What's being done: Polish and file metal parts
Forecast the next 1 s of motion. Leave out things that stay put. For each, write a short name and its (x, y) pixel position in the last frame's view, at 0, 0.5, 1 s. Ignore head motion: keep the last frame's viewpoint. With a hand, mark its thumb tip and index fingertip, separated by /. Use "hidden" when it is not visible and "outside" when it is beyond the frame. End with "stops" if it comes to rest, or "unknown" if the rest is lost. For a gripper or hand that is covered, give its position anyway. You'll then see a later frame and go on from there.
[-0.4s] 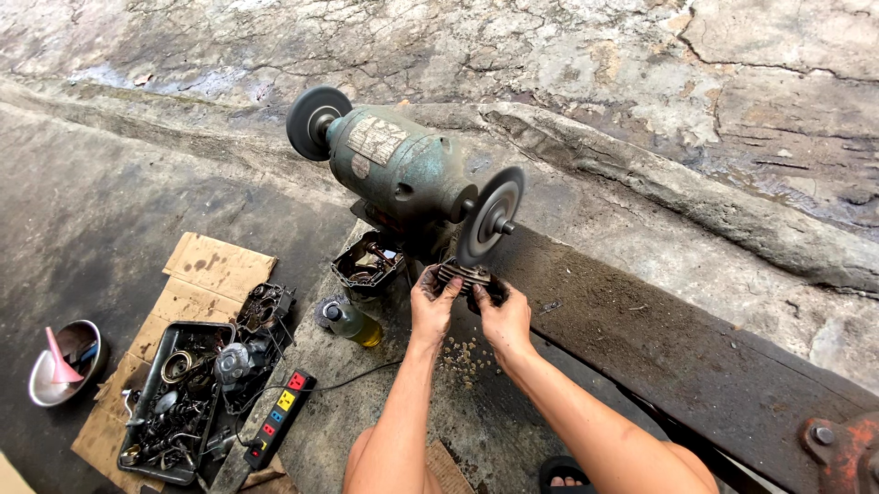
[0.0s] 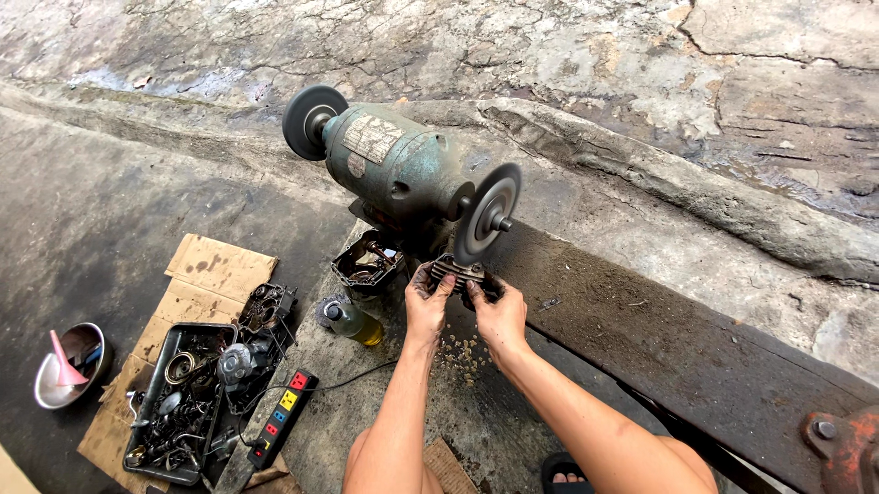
finned metal engine part: (459, 276) (473, 283) (473, 289)
left hand: (458, 271)/(449, 263) (472, 280)/(466, 272) (475, 287)/(465, 278)
right hand: (470, 279)/(474, 278) (487, 288)/(490, 290) (469, 293)/(474, 292)

